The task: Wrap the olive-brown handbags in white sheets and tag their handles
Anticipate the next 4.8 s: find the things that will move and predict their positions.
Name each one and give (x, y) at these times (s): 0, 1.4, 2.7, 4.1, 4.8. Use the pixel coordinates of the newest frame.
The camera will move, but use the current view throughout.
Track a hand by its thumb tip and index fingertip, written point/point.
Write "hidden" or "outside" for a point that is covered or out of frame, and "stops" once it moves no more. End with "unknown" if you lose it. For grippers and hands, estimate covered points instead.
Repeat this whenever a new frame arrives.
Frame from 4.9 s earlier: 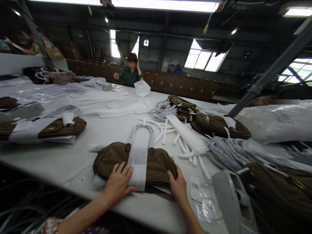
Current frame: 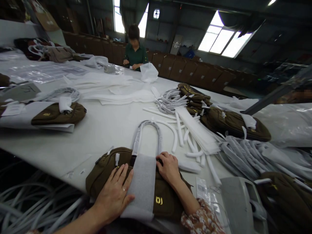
olive handbag with white wrap: (140, 186) (143, 183) (141, 184) (134, 185) (134, 184)
hang tag in clear sleeve: (202, 190) (202, 190) (202, 190) (202, 190) (206, 206)
left hand: (133, 193)/(134, 171) (133, 171)/(138, 157) (124, 203)/(129, 182) (139, 149)/(137, 143) (137, 147)/(135, 141)
right hand: (158, 160)/(157, 158) (155, 202)/(154, 184) (157, 206)/(159, 189) (210, 216)/(206, 216) outside/(218, 225)

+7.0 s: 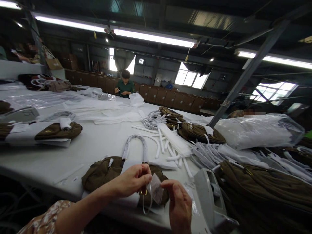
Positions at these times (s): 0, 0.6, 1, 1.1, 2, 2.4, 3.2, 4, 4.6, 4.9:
olive handbag with white wrap: (124, 181) (124, 181) (124, 181) (124, 181) (131, 183) (129, 179) (127, 175) stops
hang tag in clear sleeve: (156, 189) (159, 210) (148, 195) (147, 190) (143, 183) (140, 181) (139, 180) hidden hidden hidden
left hand: (154, 176)/(149, 181) (158, 177)/(153, 181) (145, 166)/(141, 171) (140, 168)/(137, 174) (129, 151)/(127, 153) (129, 146)/(128, 147) (120, 154)/(125, 152) (121, 153)/(128, 147) (119, 156)/(123, 153) (120, 157)/(125, 153)
right hand: (171, 183)/(163, 183) (168, 192)/(171, 176) (148, 179)/(147, 176) (143, 181)/(141, 180) (129, 157)/(128, 163) (128, 154)/(127, 160) (127, 156)/(127, 161) unknown

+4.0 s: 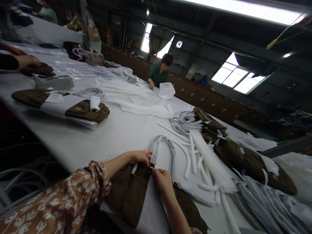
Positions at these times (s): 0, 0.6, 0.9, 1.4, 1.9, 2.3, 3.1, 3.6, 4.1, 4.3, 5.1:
hang tag in clear sleeve: hidden hidden hidden hidden hidden hidden hidden (157, 175) (159, 199) (158, 200) (147, 189)
left hand: (149, 166)/(157, 158) (144, 168)/(150, 165) (146, 170)/(152, 165) (148, 166)/(148, 165) (153, 161)/(151, 160) (147, 167)/(156, 162) (145, 166)/(147, 168) (145, 164)/(146, 165) (154, 162)/(152, 161) (153, 164)/(152, 163) (151, 165)/(145, 171)

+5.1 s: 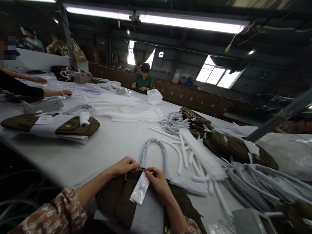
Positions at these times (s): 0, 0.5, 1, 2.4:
hang tag in clear sleeve: (140, 189) (145, 164) (134, 168) (116, 206)
left hand: (140, 165)/(136, 171) (139, 159)/(140, 156) (135, 162)/(135, 157) (142, 205)/(139, 211)
right hand: (146, 171)/(144, 171) (145, 166)/(143, 164) (152, 171)/(151, 159) (164, 179)/(160, 173)

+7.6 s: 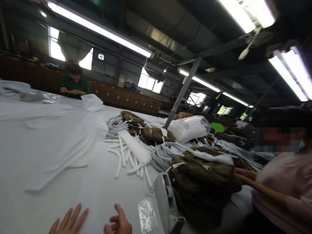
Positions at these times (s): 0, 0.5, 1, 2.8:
olive handbag with white handles: (205, 168) (203, 168) (201, 153) (140, 111)
white wrapping sheet: (92, 192) (102, 182) stops

